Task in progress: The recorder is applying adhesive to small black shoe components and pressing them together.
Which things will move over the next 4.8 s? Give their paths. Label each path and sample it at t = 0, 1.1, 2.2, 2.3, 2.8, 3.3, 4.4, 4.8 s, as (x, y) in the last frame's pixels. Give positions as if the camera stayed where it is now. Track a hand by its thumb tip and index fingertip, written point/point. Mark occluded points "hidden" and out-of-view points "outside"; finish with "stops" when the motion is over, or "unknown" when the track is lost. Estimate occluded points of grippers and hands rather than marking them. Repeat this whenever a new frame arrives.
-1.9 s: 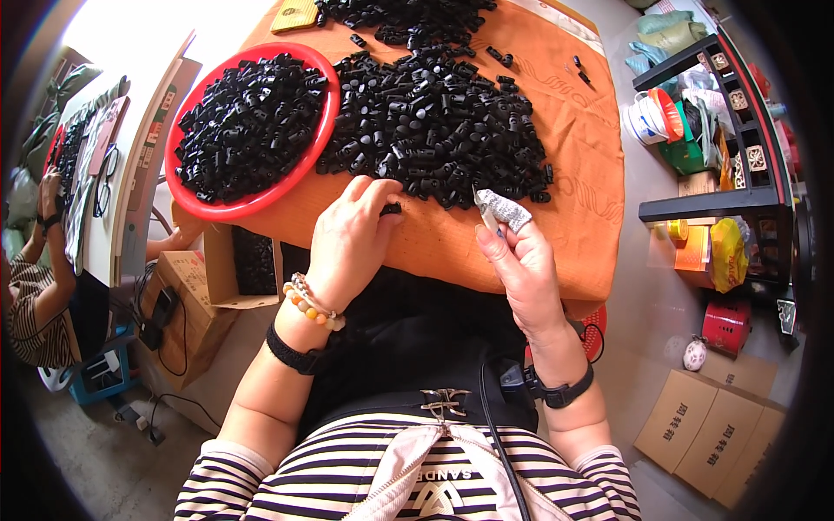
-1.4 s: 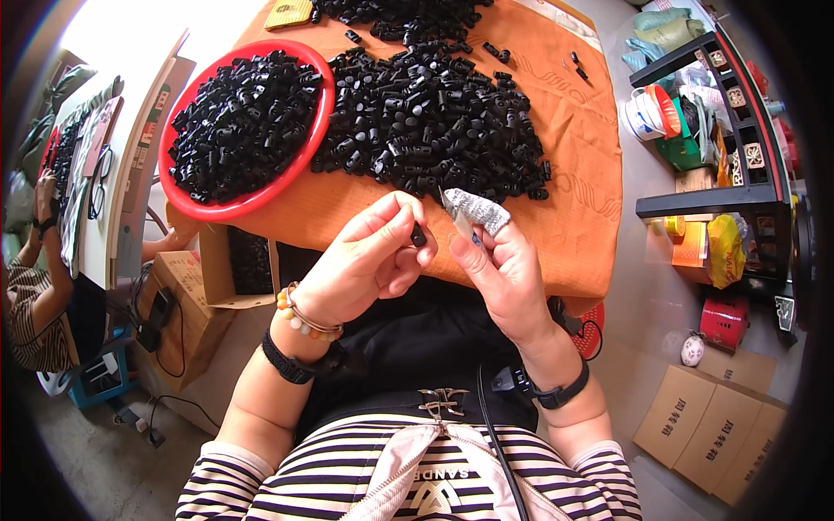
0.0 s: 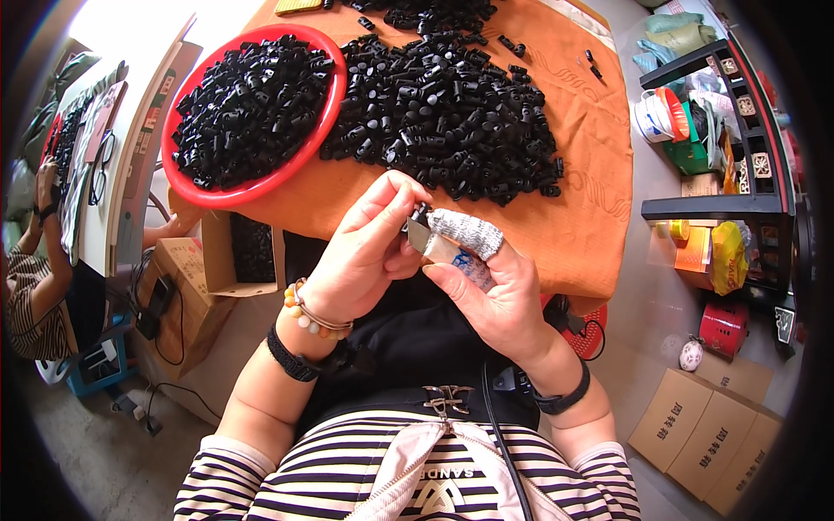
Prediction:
small knife with taped handle: (444, 250) (445, 252) (443, 255) (442, 256) (444, 256) (443, 257) (447, 246) (459, 221)
small black plastic part: (417, 215) (418, 219) (418, 223) (418, 222) (421, 221) (420, 221) (412, 227) (439, 232)
left hand: (405, 191)/(425, 201) (412, 197)/(430, 205) (409, 200)/(426, 211) (410, 200)/(427, 211) (409, 200)/(426, 210) (408, 197)/(425, 209) (407, 197)/(423, 207) (428, 205)/(442, 218)
right hand: (434, 269)/(438, 224) (438, 269)/(439, 223) (437, 274)/(439, 232) (436, 274)/(438, 233) (436, 275)/(441, 233) (434, 277)/(438, 232) (450, 265)/(438, 218) (439, 245)/(457, 182)

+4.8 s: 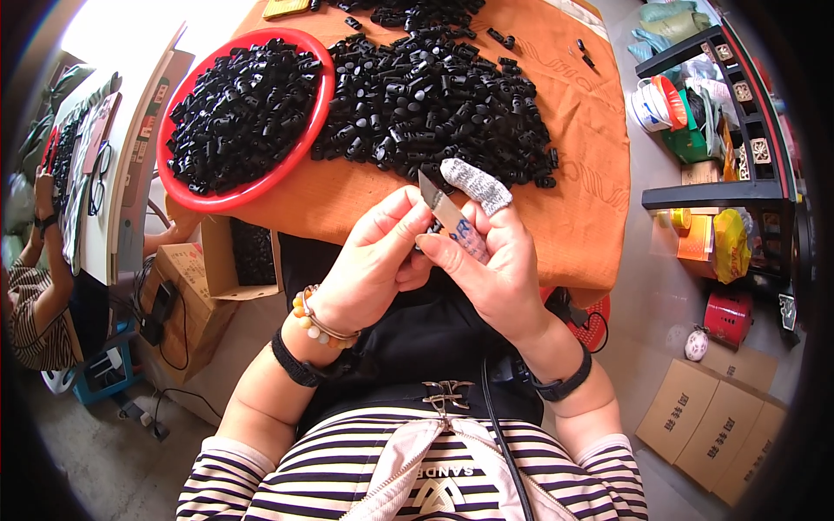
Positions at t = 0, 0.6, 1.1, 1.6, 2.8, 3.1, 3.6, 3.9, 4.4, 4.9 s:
small knife with taped handle: (451, 216) (435, 248) (435, 248) (435, 244) (444, 205) (461, 197) (473, 208) (497, 203) (470, 188) (472, 199)
small black plastic part: (431, 228) (411, 214) (414, 216) (412, 214) (423, 220) (395, 211) hidden hidden hidden hidden
left hand: (419, 201)/(434, 213) (399, 195)/(414, 203) (401, 196)/(418, 204) (398, 194)/(415, 204) (407, 199)/(424, 211) (386, 191)/(406, 193) (188, 118)/(196, 91) (313, 154)/(332, 142) (409, 203)/(417, 202) (418, 210)/(424, 204)
right hand: (430, 241)/(447, 176) (428, 267)/(435, 223) (428, 266)/(433, 226) (431, 262)/(433, 224) (422, 223)/(444, 170) (443, 219)/(456, 176) (461, 220)/(465, 187) (479, 207)/(487, 173) (468, 194)/(476, 153) (461, 213)/(495, 145)

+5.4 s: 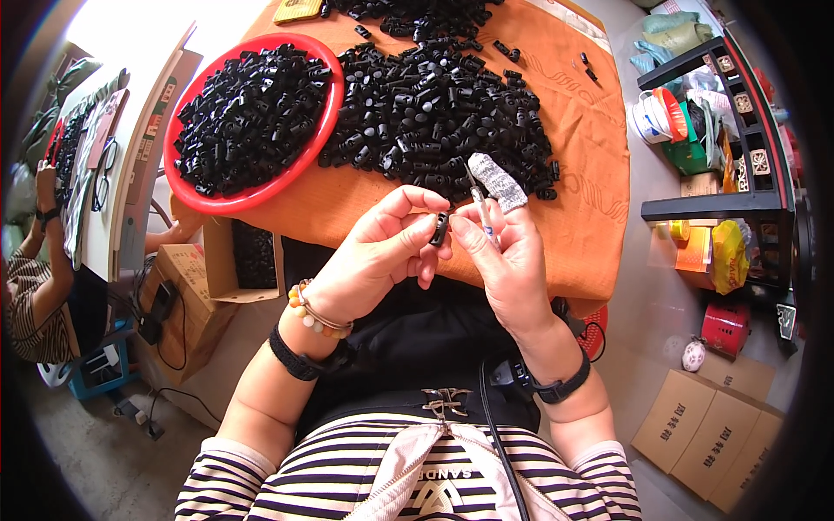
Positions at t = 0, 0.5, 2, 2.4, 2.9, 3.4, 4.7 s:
small knife with taped handle: (482, 211) (482, 223) (461, 227) (442, 252) stops
small black plastic part: (439, 229) (426, 222) (416, 219) (420, 221) (418, 227) stops
left hand: (427, 222)/(445, 207) (412, 209)/(435, 202) (403, 205)/(423, 201) (405, 205)/(424, 207) (404, 215)/(419, 212) stops
right hand: (457, 226)/(464, 178) (458, 231)/(462, 188) (461, 238)/(458, 197) (438, 268)/(438, 227) (439, 271)/(437, 233) stops

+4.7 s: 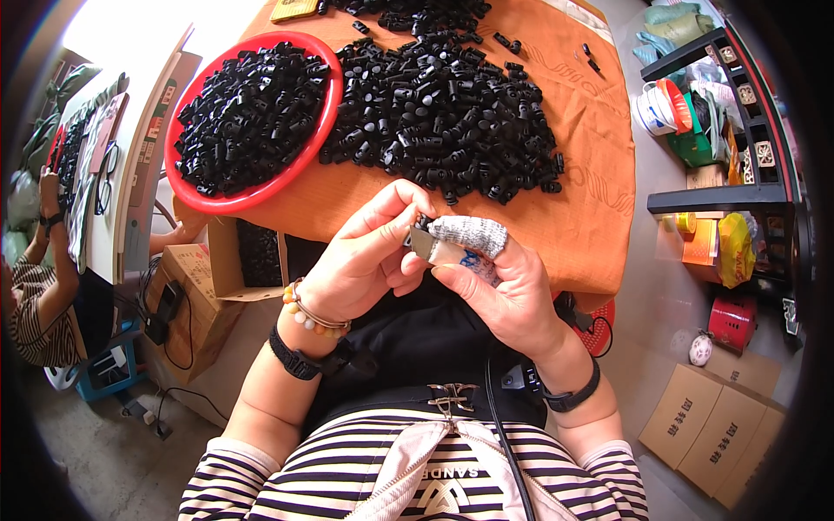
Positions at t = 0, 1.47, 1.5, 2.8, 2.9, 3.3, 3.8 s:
small knife with taped handle: (447, 253) (447, 242) (445, 244) (442, 247) (442, 247) (460, 214) (529, 199)
small black plastic part: (420, 225) (407, 216) (407, 216) (413, 218) (412, 218) (420, 229) (288, 137)
left hand: (409, 211)/(426, 210) (394, 198)/(414, 194) (394, 198)/(413, 194) (399, 205)/(419, 202) (398, 206)/(418, 202) (410, 207)/(429, 206) (272, 133)/(293, 118)
right hand: (445, 272)/(437, 229) (445, 257)/(447, 207) (444, 259)/(445, 210) (438, 264)/(432, 221) (441, 264)/(432, 221) (446, 242)/(451, 181) (502, 201)/(513, 163)

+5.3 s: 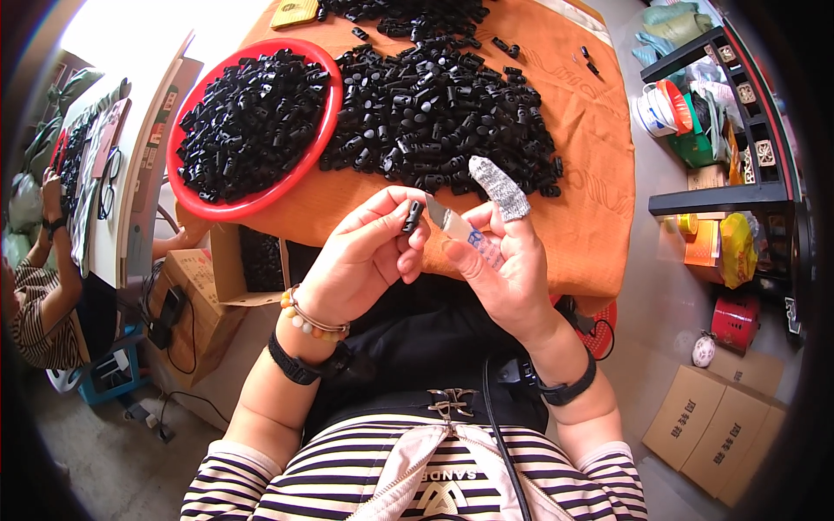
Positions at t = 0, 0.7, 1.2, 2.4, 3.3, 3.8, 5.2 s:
small knife with taped handle: (460, 229) (459, 227) (464, 219) (457, 227) (446, 251) stops
small black plastic part: (412, 218) (421, 220) (442, 232) (419, 219) (422, 220) (423, 218) (418, 223)
left hand: (400, 207)/(425, 198) (404, 206)/(436, 199) (423, 231)/(442, 222) (401, 211)/(430, 191) (401, 220)/(427, 199) stops
right hand: (450, 247)/(469, 179) (454, 243)/(456, 200) (451, 236)/(463, 188) (449, 244)/(456, 195) (444, 265)/(443, 221) (444, 267)/(446, 222) (442, 273)/(441, 227)

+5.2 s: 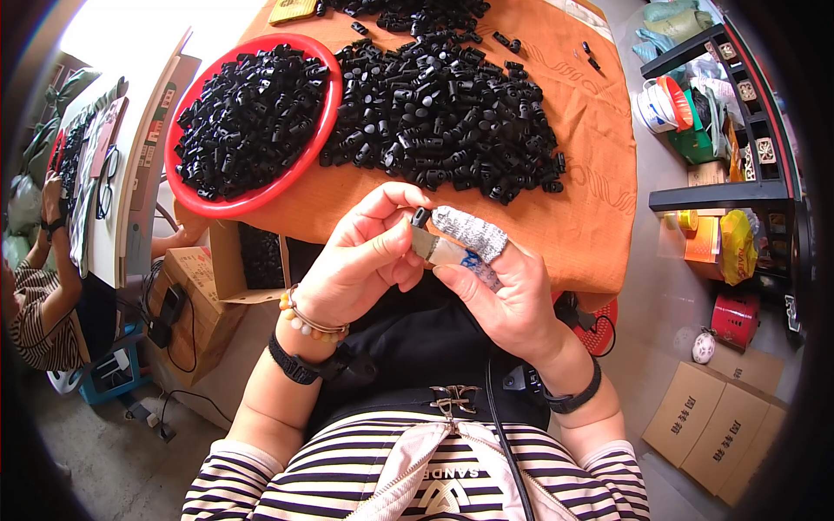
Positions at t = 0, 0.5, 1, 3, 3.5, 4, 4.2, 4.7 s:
small knife with taped handle: (448, 253) (449, 255) (448, 253) (458, 203) (520, 186) (478, 177) (463, 168) (491, 191)
small black plastic part: (421, 219) (421, 218) (419, 217) (432, 221) (314, 153) hidden hidden hidden
left hand: (401, 215)/(424, 196) (401, 224)/(427, 199) (399, 226)/(426, 200) (410, 227)/(435, 205) (296, 158)/(320, 135) (268, 148)/(265, 111) (361, 185)/(373, 162) (443, 222)/(451, 203)
right hand: (444, 269)/(444, 223) (443, 271)/(445, 224) (444, 270)/(446, 222) (449, 223)/(461, 172) (498, 201)/(517, 160) (474, 181)/(486, 137) (469, 172)/(473, 133) (467, 215)/(480, 154)

